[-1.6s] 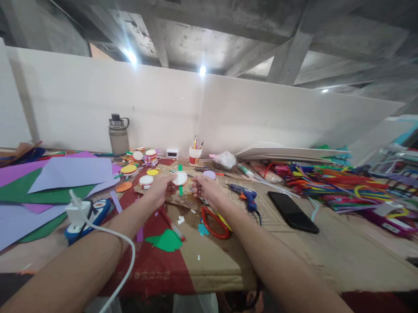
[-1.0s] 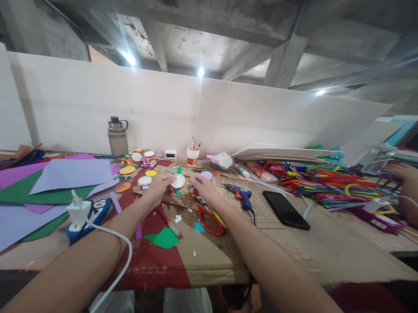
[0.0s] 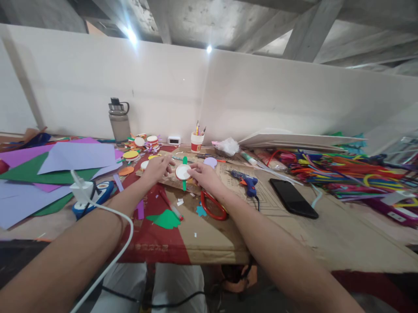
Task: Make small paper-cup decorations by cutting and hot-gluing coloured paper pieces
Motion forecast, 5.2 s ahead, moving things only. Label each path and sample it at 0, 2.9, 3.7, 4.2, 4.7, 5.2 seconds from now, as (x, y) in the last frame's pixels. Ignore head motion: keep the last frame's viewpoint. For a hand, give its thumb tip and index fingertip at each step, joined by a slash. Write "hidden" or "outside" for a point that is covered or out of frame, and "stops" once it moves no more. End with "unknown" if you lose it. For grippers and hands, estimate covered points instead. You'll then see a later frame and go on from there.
narrow lavender paper strip: hidden hidden (124, 180) (163, 153) (179, 161) (170, 165)
left hand: (173, 155)/(174, 166) (182, 187)/(182, 194) (183, 183)/(178, 190) (156, 137)/(163, 154) (178, 152)/(179, 160) (173, 153)/(174, 156)
right hand: (189, 171)/(187, 170) (127, 196)/(125, 199) (130, 182)/(133, 183) (169, 156)/(169, 155) (179, 164)/(176, 163) (175, 173)/(166, 168)

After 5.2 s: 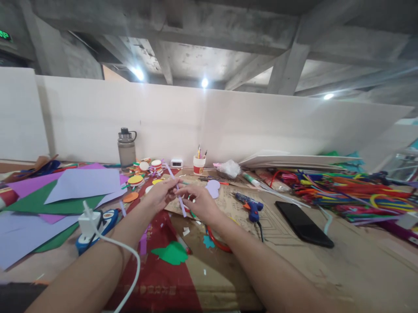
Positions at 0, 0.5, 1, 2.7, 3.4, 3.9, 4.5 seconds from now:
narrow lavender paper strip: (178, 191) (172, 183) (188, 187) (193, 190) stops
left hand: (180, 179)/(181, 182) (176, 178)/(178, 182) (191, 186)/(188, 198) (195, 196)/(197, 196) (195, 190)/(198, 196) (197, 192)/(198, 202) (198, 195)/(197, 204)
right hand: (182, 199)/(174, 195) (174, 200)/(174, 201) (186, 185)/(187, 189) (192, 180)/(197, 183) (193, 181)/(195, 178) (193, 181)/(195, 184) (197, 179)/(198, 181)

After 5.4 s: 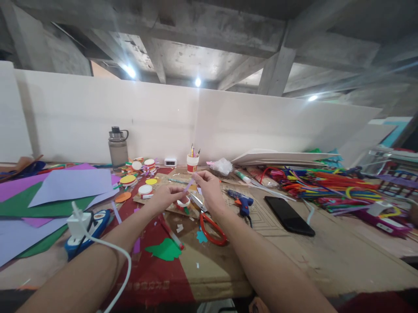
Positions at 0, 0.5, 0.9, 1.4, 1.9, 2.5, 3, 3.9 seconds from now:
narrow lavender paper strip: (189, 185) (183, 175) (171, 182) (172, 184) (173, 185) (174, 186) (178, 177) (174, 179)
left hand: (187, 193)/(189, 198) (173, 177)/(173, 179) (164, 171)/(164, 171) (166, 171)/(167, 170) (169, 176)/(169, 174) (169, 173)/(170, 171) (171, 174)/(176, 178) (177, 177)/(180, 180)
right hand: (193, 173)/(193, 177) (193, 173)/(193, 177) (178, 191)/(180, 193) (176, 195)/(179, 197) (175, 195)/(176, 197) (176, 196)/(176, 199) (179, 191)/(181, 195) (176, 194)/(181, 197)

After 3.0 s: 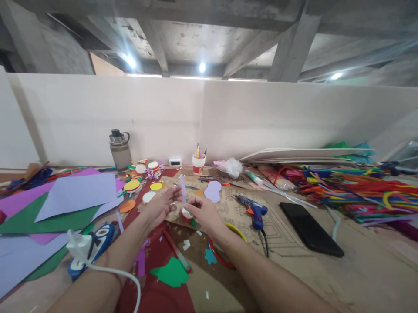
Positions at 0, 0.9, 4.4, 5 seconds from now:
narrow lavender paper strip: (183, 189) (179, 192) (190, 178) (183, 183)
right hand: (184, 206)/(187, 209) (181, 210)/(187, 213) (190, 194)/(192, 197) (187, 200)/(189, 202)

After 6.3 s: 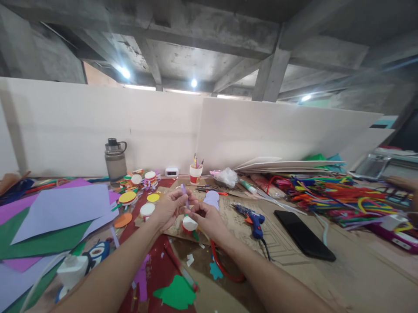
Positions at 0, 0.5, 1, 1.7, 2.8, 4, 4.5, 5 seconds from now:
narrow lavender paper strip: (185, 194) (184, 192) (186, 194) (188, 194) (186, 192) (199, 198) (199, 200) (201, 201)
left hand: (189, 196)/(191, 193) (188, 195)/(189, 193) (187, 193)/(189, 190) (187, 192)/(191, 191) (189, 195)/(191, 191) (199, 205)/(198, 194) (202, 206)/(201, 196) (203, 207)/(203, 200)
right hand: (187, 212)/(192, 216) (188, 214)/(190, 216) (188, 213)/(191, 215) (188, 214)/(191, 216) (189, 213)/(191, 214) (197, 204)/(197, 199) (199, 201)/(197, 205) (203, 199)/(198, 202)

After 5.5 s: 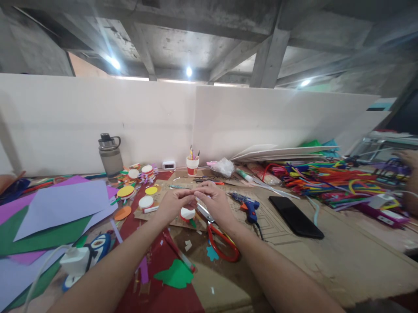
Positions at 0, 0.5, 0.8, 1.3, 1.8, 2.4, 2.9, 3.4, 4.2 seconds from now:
narrow lavender paper strip: (195, 193) (193, 192) (191, 194) (174, 181) (169, 177) (170, 176) (172, 179) stops
large scissors with red and yellow handles: (217, 233) (217, 233) (217, 233) (216, 232) (215, 233) (215, 217) (208, 194) (206, 203) hidden
left hand: (197, 196)/(200, 195) (196, 197)/(196, 202) (192, 198)/(191, 203) (180, 182)/(180, 186) (174, 180)/(174, 183) stops
right hand: (197, 192)/(192, 193) (196, 193)/(191, 193) (200, 188)/(196, 190) (212, 234)/(211, 217) (217, 235)/(214, 223) (219, 219)/(213, 213) (203, 201)/(203, 197) (198, 203)/(201, 213) unknown

